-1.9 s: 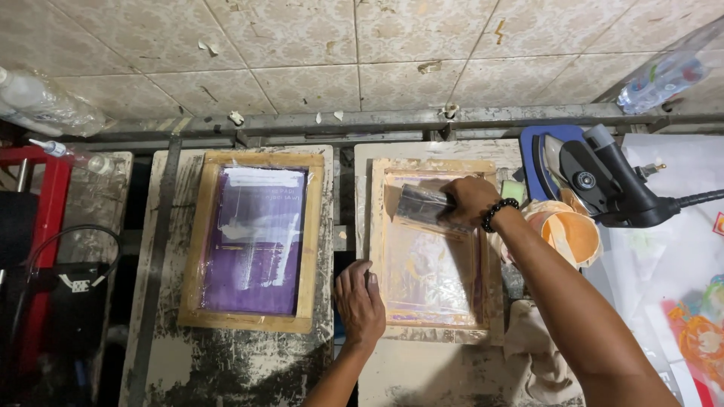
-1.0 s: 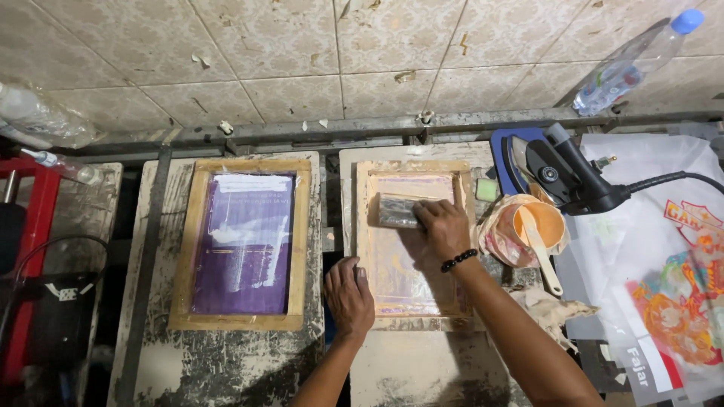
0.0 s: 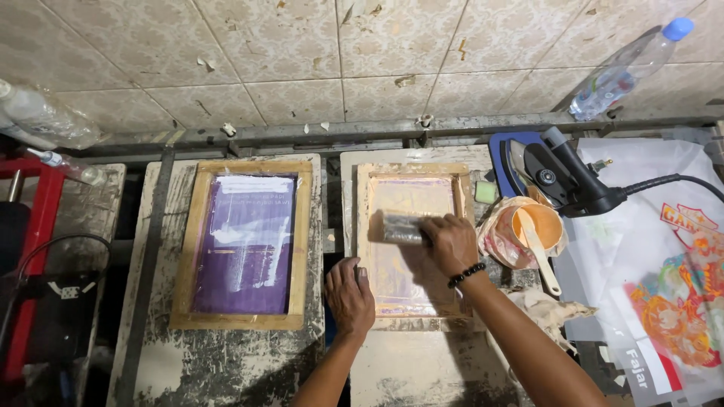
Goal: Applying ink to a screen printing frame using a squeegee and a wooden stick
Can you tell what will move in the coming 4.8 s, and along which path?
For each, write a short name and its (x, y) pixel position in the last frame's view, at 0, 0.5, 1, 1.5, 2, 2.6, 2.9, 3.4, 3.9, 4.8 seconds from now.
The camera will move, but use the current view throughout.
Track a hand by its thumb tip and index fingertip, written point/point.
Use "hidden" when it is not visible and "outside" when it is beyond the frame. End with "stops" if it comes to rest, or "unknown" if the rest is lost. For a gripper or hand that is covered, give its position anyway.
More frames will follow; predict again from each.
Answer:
dark metal squeegee: (415, 230) (418, 205) (410, 248) (411, 243) (421, 197) (428, 261) (425, 271) (432, 256) (470, 245) (397, 269)
right hand: (426, 240)/(423, 230) (431, 216)/(429, 204) (429, 261)/(427, 255) (417, 262)/(417, 244) (441, 201)/(441, 202) (444, 268)/(442, 261) (436, 291)/(436, 286) (424, 271)/(433, 268) (459, 243)/(471, 239) (554, 267)/(571, 268)

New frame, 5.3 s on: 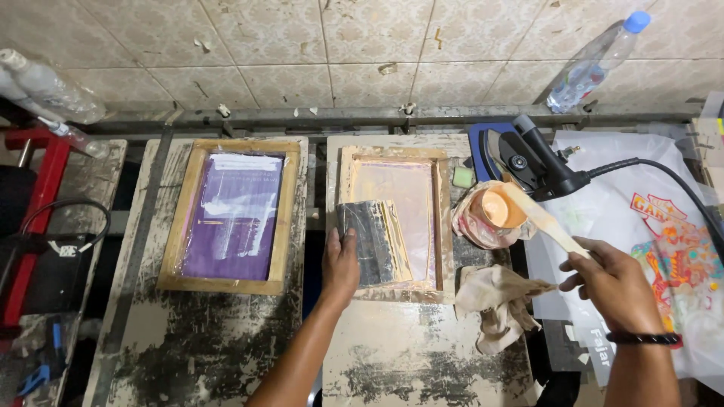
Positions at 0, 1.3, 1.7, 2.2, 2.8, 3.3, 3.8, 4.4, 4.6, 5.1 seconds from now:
dark metal squeegee: (374, 243) (373, 217) (371, 217) (369, 220) (362, 225) (366, 238) (366, 255) (341, 264) (344, 268) (347, 269)
flat wooden stick: (547, 223) (440, 265) (440, 264) (439, 263) (431, 251) (434, 230) (439, 210) (416, 204) (396, 210) (405, 212)
left hand: (348, 231)/(333, 226) (350, 200)/(334, 195) (351, 202)/(336, 201) (350, 204)/(336, 203) (343, 208)/(328, 207) (344, 220)/(327, 214) (340, 235)/(325, 229) (318, 253)/(300, 249) (317, 258)/(304, 250) (320, 260)/(307, 250)
right hand: (572, 256)/(566, 244) (493, 278)/(475, 262) (488, 270)/(472, 258) (486, 265)/(469, 255) (477, 257)/(464, 249) (477, 238)/(467, 227) (472, 218)/(467, 214) (437, 233)/(429, 217) (414, 244)/(413, 220) (411, 264)/(416, 235)

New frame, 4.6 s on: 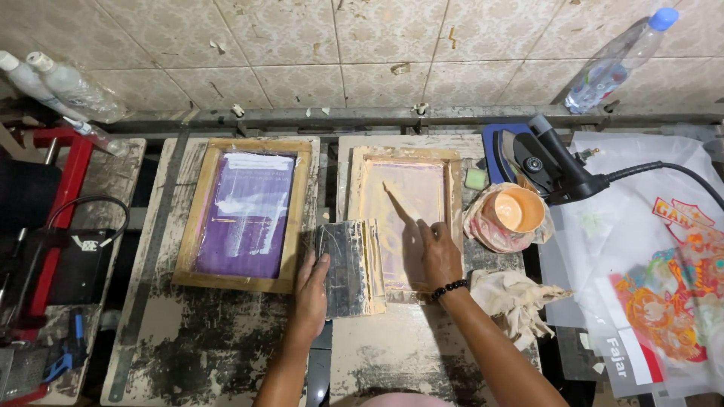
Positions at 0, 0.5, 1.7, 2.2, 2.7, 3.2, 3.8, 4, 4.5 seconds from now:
dark metal squeegee: (351, 268) (354, 269) (360, 271) (356, 272) (351, 270) (372, 268) (422, 249) (434, 243) (411, 171)
flat wooden stick: (405, 211) (414, 213) (445, 231) (417, 213) (424, 241) (519, 231) stops
left hand: (325, 258)/(312, 249) (327, 260)/(315, 249) (335, 260)/(323, 253) (331, 263)/(319, 254) (327, 260)/(316, 251) (347, 259)/(333, 250) (410, 263)/(415, 286) (424, 264)/(443, 278) (356, 248)/(351, 233)
right hand: (422, 245)/(422, 221) (419, 265)/(424, 236) (455, 264)/(456, 245) (428, 254)/(426, 229) (435, 287)/(434, 258) (523, 265)/(525, 260) (411, 284)/(430, 254) (429, 261)/(423, 281) (418, 182)/(418, 172)

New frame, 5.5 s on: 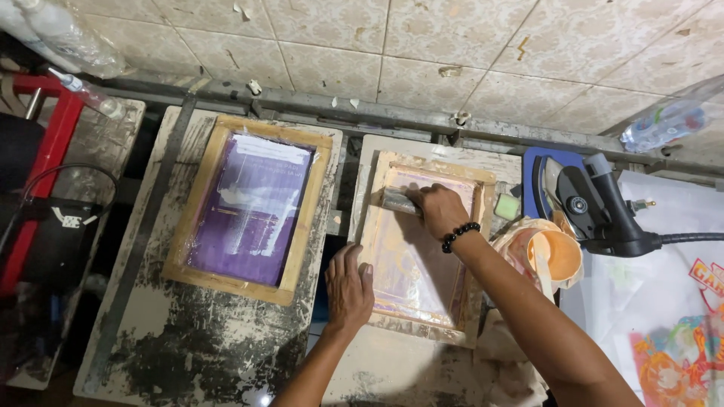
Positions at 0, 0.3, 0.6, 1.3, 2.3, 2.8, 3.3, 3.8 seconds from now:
dark metal squeegee: (409, 205) (407, 233) (417, 222) (422, 188) (421, 209) (424, 200) (403, 249) (425, 263)
right hand: (421, 212)/(412, 203) (411, 243)/(403, 235) (429, 240)/(419, 222) (433, 199)/(430, 193) (430, 214)/(423, 204) (435, 206)/(431, 204) (415, 259)/(413, 255) (439, 273)/(438, 271)

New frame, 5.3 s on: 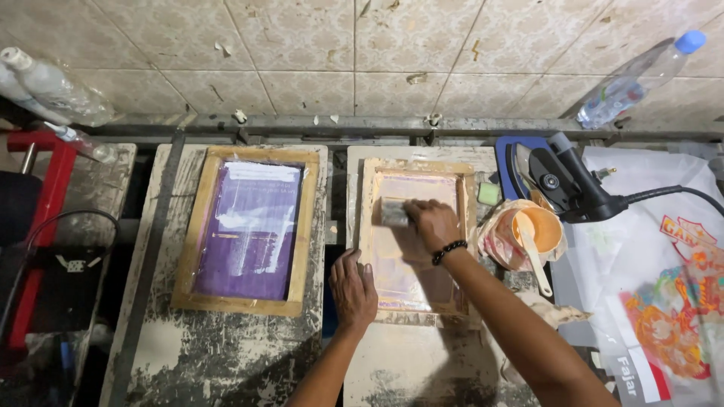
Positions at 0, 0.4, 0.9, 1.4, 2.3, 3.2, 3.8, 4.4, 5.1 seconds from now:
dark metal squeegee: (407, 214) (415, 201) (411, 264) (411, 248) (413, 211) (406, 263) (412, 245) (407, 254) (415, 278)
right hand: (403, 245)/(406, 204) (431, 202)/(417, 197) (425, 272)/(425, 269) (424, 257)/(418, 250) (418, 218)/(414, 211) (419, 271)/(416, 263) (423, 250)/(416, 246) (418, 262)/(416, 257) (408, 288)/(415, 278)

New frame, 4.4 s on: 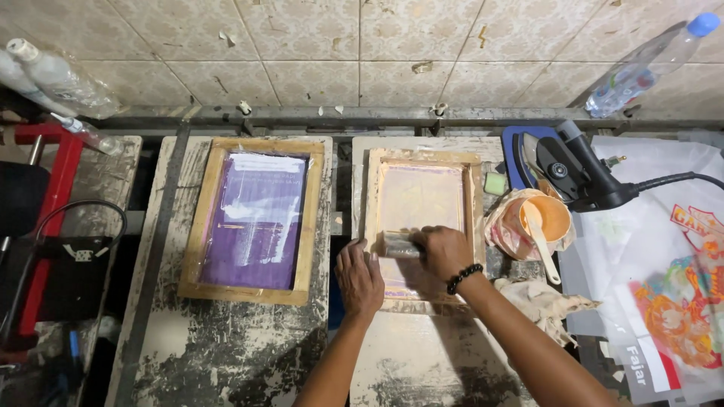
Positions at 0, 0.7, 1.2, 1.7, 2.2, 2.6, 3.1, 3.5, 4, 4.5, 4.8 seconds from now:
dark metal squeegee: (412, 244) (420, 268) (420, 222) (424, 183) (419, 223) (416, 183) (418, 206) (419, 222) (414, 235) (417, 210) (424, 188)
right hand: (423, 252)/(421, 247) (413, 278)/(420, 267) (420, 232)/(424, 220) (429, 195)/(431, 181) (419, 231)/(411, 224) (428, 190)/(429, 186) (432, 216)/(430, 211) (432, 231)/(429, 226) (426, 241)/(420, 236) (420, 220)/(414, 212) (437, 198)/(433, 190)

